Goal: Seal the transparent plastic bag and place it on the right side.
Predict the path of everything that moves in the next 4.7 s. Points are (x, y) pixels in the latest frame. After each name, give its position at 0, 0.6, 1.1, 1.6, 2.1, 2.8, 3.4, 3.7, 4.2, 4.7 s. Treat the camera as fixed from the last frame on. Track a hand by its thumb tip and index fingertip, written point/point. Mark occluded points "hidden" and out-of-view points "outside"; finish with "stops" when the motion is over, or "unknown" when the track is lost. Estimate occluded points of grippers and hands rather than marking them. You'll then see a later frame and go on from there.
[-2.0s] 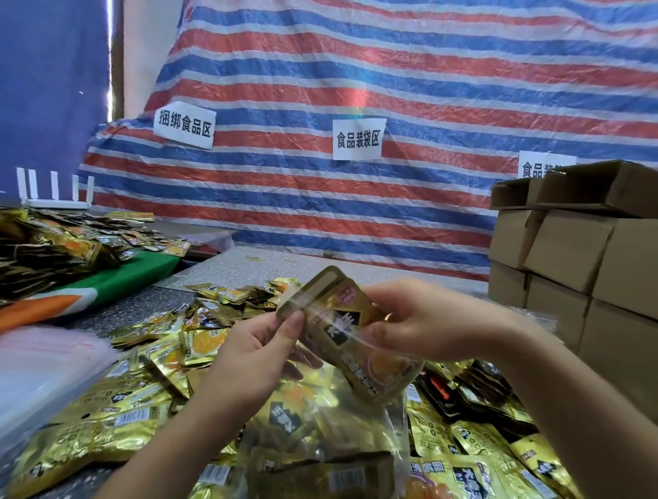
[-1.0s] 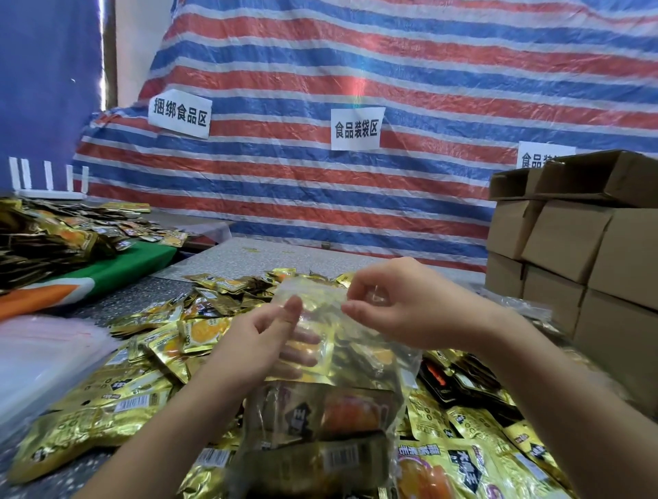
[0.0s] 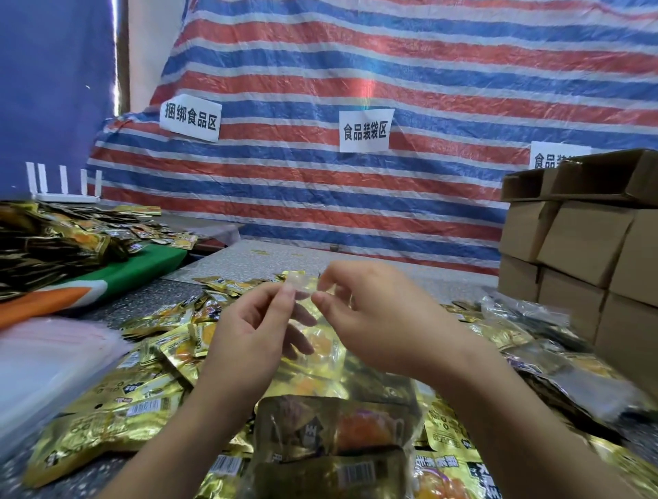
transparent zip bag: (337, 396) (327, 401) (332, 405) (333, 402) (343, 404) (350, 406) (350, 400) (349, 402) (342, 407) (393, 322)
bundle of golden snack packets: (334, 425) (329, 427) (335, 429) (338, 429) (342, 430) (345, 432) (342, 432) (338, 430) (330, 431) (373, 326)
bundle of golden packets with barcode: (329, 474) (323, 477) (325, 480) (330, 479) (331, 480) (336, 483) (336, 481) (331, 478) (325, 484) (361, 371)
left hand: (290, 284)/(312, 299) (290, 288)/(301, 302) (287, 289)/(302, 303) (291, 290)/(300, 313) (292, 294)/(304, 317) (290, 293)/(301, 310) (293, 290)/(305, 308) (282, 284)/(297, 304) (280, 288)/(295, 313) (321, 311)/(329, 348)
right hand: (310, 290)/(315, 293) (291, 287)/(304, 301) (293, 292)/(304, 303) (328, 302)/(340, 315) (376, 320)/(392, 334) (412, 332)/(422, 345) (414, 333)/(426, 345) (426, 329)/(412, 357) (354, 428)/(391, 458) (408, 345)/(390, 346)

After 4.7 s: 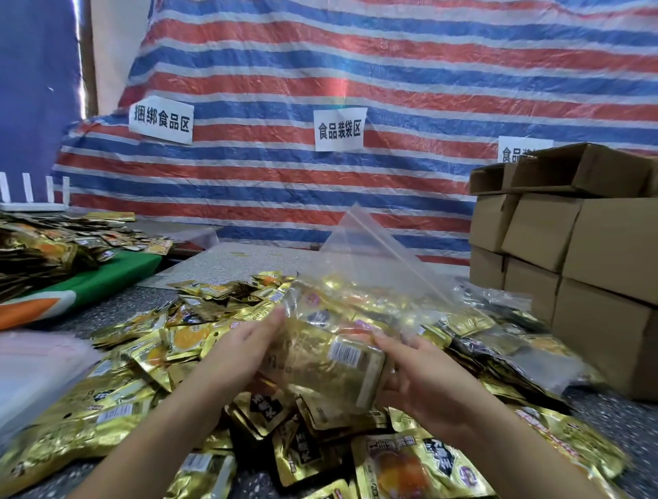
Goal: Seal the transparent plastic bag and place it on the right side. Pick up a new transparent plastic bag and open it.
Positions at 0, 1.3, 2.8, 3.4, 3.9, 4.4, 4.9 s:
transparent zip bag: (350, 314) (509, 337) (503, 349) stops
bundle of golden snack packets: (334, 319) (498, 337) stops
bundle of golden packets with barcode: (324, 362) (461, 317) stops
left hand: (283, 308)/(296, 343) (303, 336)/(304, 336) (373, 487)/(318, 461) outside (90, 339)/(53, 326) (58, 377)/(29, 385) (43, 327)/(65, 332)
right hand: (369, 336)/(353, 338) (469, 326)/(446, 325) (396, 326)/(400, 350) (366, 354)/(371, 384) (356, 360)/(359, 396) stops

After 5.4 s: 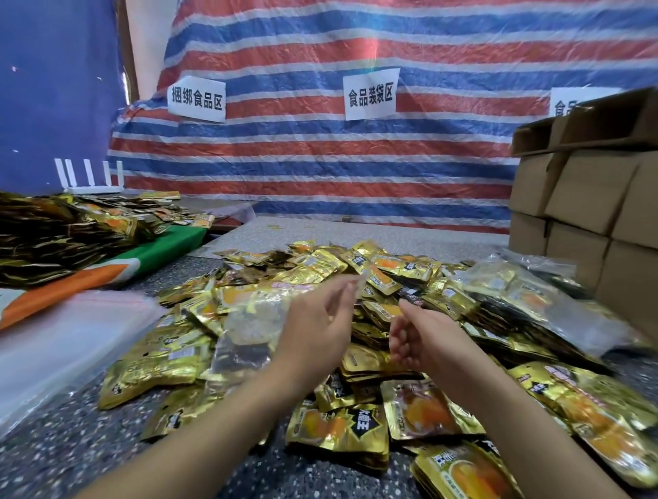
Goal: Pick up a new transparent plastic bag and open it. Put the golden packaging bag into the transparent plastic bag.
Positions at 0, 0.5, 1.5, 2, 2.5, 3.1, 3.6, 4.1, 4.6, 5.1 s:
transparent zip bag with red strip: (262, 329) (312, 309) (325, 299) (330, 298) (345, 309) (363, 319) (384, 302) (385, 300) (390, 302) (377, 314)
bundle of golden packets with pink print: (430, 411) (430, 411) (430, 411) (430, 411) (430, 411) (430, 411) (430, 411) (428, 410) (432, 377) (440, 290)
left hand: (354, 284)/(369, 272) (396, 358)/(401, 341) (386, 352)/(351, 357) (367, 351)/(363, 353) (356, 319)/(354, 343) (361, 346)/(376, 340) (372, 351)/(358, 347) (324, 320)/(333, 326) (318, 321)/(337, 318) (325, 339)/(339, 338)
right hand: (395, 301)/(387, 334) (400, 323)/(392, 341) (364, 324)/(351, 329) (363, 331)/(353, 343) (371, 317)/(379, 337) (402, 308)/(394, 332) (417, 310)/(412, 326) (410, 420)/(390, 369) (406, 371)/(405, 350) (457, 274)/(446, 251)

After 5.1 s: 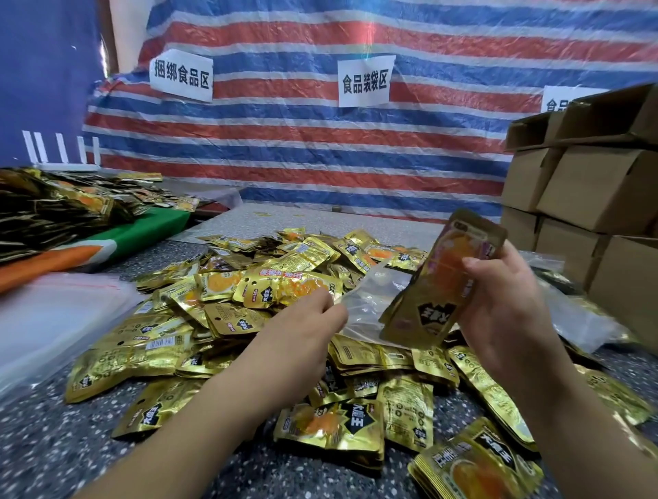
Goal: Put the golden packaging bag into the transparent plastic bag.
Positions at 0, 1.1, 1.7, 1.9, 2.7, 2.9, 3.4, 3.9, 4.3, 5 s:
transparent zip bag with red strip: (375, 303) (370, 302) (360, 324) (360, 329) (357, 310) (350, 292) (352, 290) (372, 288) (378, 308) (356, 294)
bundle of golden packets with pink print: (444, 280) (401, 291) (384, 313) (386, 321) (356, 322) (345, 305) (344, 319) (362, 317) (376, 328) (352, 348)
left hand: (318, 330)/(333, 329) (344, 309)/(348, 304) (346, 299)/(352, 303) (350, 296)/(359, 303) (302, 263)/(319, 276) (283, 254)/(304, 266) (289, 243)/(310, 269) (317, 262)/(334, 267) (353, 291)/(339, 352) (300, 249)/(341, 269)
right hand: (463, 262)/(454, 238) (399, 301)/(394, 273) (396, 316)/(372, 266) (385, 319)/(363, 260) (405, 268)/(404, 268) (382, 302)/(375, 291) (389, 290)/(382, 290) (413, 276)/(407, 280) (430, 269)/(427, 270) (389, 298)/(387, 283)

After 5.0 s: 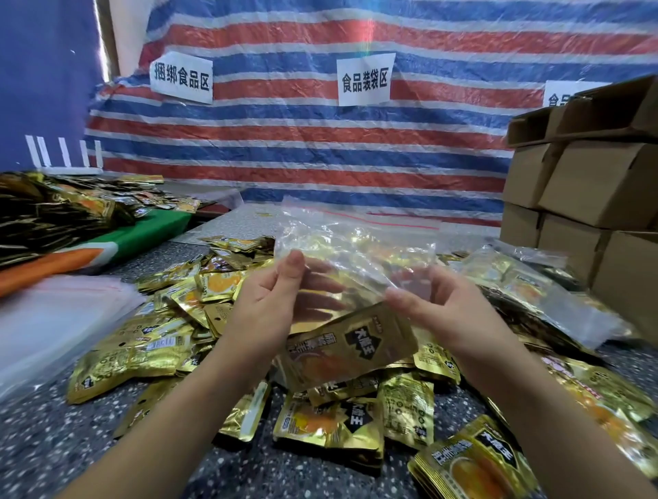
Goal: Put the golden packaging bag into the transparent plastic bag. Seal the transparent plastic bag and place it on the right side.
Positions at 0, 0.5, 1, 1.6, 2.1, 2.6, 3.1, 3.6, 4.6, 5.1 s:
transparent zip bag with red strip: (355, 293) (343, 295) (345, 306) (293, 289) (301, 302) (304, 334) (312, 368) (313, 370) (318, 374) (319, 354)
bundle of golden packets with pink print: (347, 348) (328, 361) (337, 378) (294, 369) (277, 378) (288, 404) (291, 424) stops
bundle of golden packets with orange print: (329, 425) (329, 425) (329, 425) (320, 425) (315, 415) (375, 286) (432, 242) (395, 270) (356, 319) (327, 359)
left hand: (297, 248)/(338, 268) (277, 238)/(313, 248) (284, 242)/(313, 248) (242, 228)/(267, 231) (264, 238)/(275, 247) (279, 247)/(295, 252) (331, 293)/(336, 293) (335, 297)/(340, 293) (346, 291)/(348, 292) (285, 253)/(300, 267)
right hand: (388, 297)/(386, 281) (358, 315)/(364, 306) (376, 300)/(378, 293) (321, 456)/(333, 397) (326, 419)/(331, 406) (394, 301)/(373, 283) (433, 259)/(427, 237) (397, 294)/(389, 260) (359, 324)/(337, 288) (373, 281)/(392, 250)

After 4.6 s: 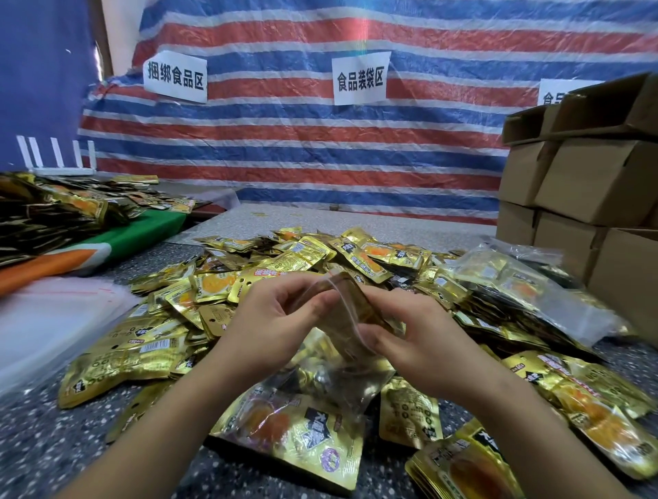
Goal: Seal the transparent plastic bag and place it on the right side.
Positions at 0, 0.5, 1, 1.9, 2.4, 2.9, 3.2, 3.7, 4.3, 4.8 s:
transparent zip bag with red strip: (314, 376) (315, 355) (320, 350) (343, 358) (334, 360) stops
bundle of golden packets with pink print: (290, 430) (287, 429) (301, 431) (335, 439) (329, 432) stops
bundle of golden packets with orange print: (352, 319) (322, 361) (318, 368) (342, 374) (336, 375) stops
left hand: (341, 290)/(343, 292) (280, 252)/(295, 267) (274, 253)/(293, 263) (293, 237)/(314, 266) (290, 248)/(309, 273) (288, 252)/(293, 275) stops
right hand: (356, 324)/(333, 288) (369, 280)/(389, 248) (362, 306)/(352, 323) (398, 272)/(398, 271) (290, 260)/(299, 261) (297, 254)/(302, 266) (291, 257)/(299, 265) stops

